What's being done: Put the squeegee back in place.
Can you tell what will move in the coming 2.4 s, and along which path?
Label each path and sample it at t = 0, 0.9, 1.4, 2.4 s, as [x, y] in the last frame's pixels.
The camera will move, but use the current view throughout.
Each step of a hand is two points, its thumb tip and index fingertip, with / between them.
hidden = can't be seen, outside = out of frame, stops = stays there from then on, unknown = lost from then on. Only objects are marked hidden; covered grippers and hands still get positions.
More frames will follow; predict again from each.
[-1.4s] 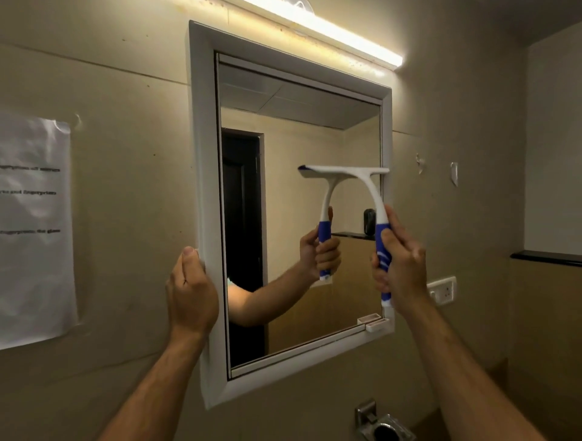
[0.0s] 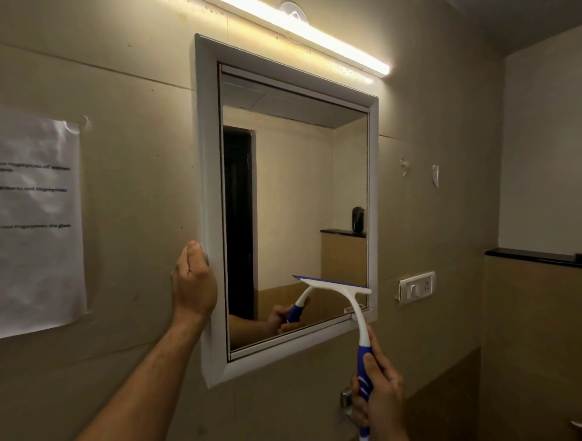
white squeegee with blue handle: [362, 329] outside outside outside
left hand: [195, 242]/[208, 255] outside unknown
right hand: [365, 348]/[365, 327] outside outside outside

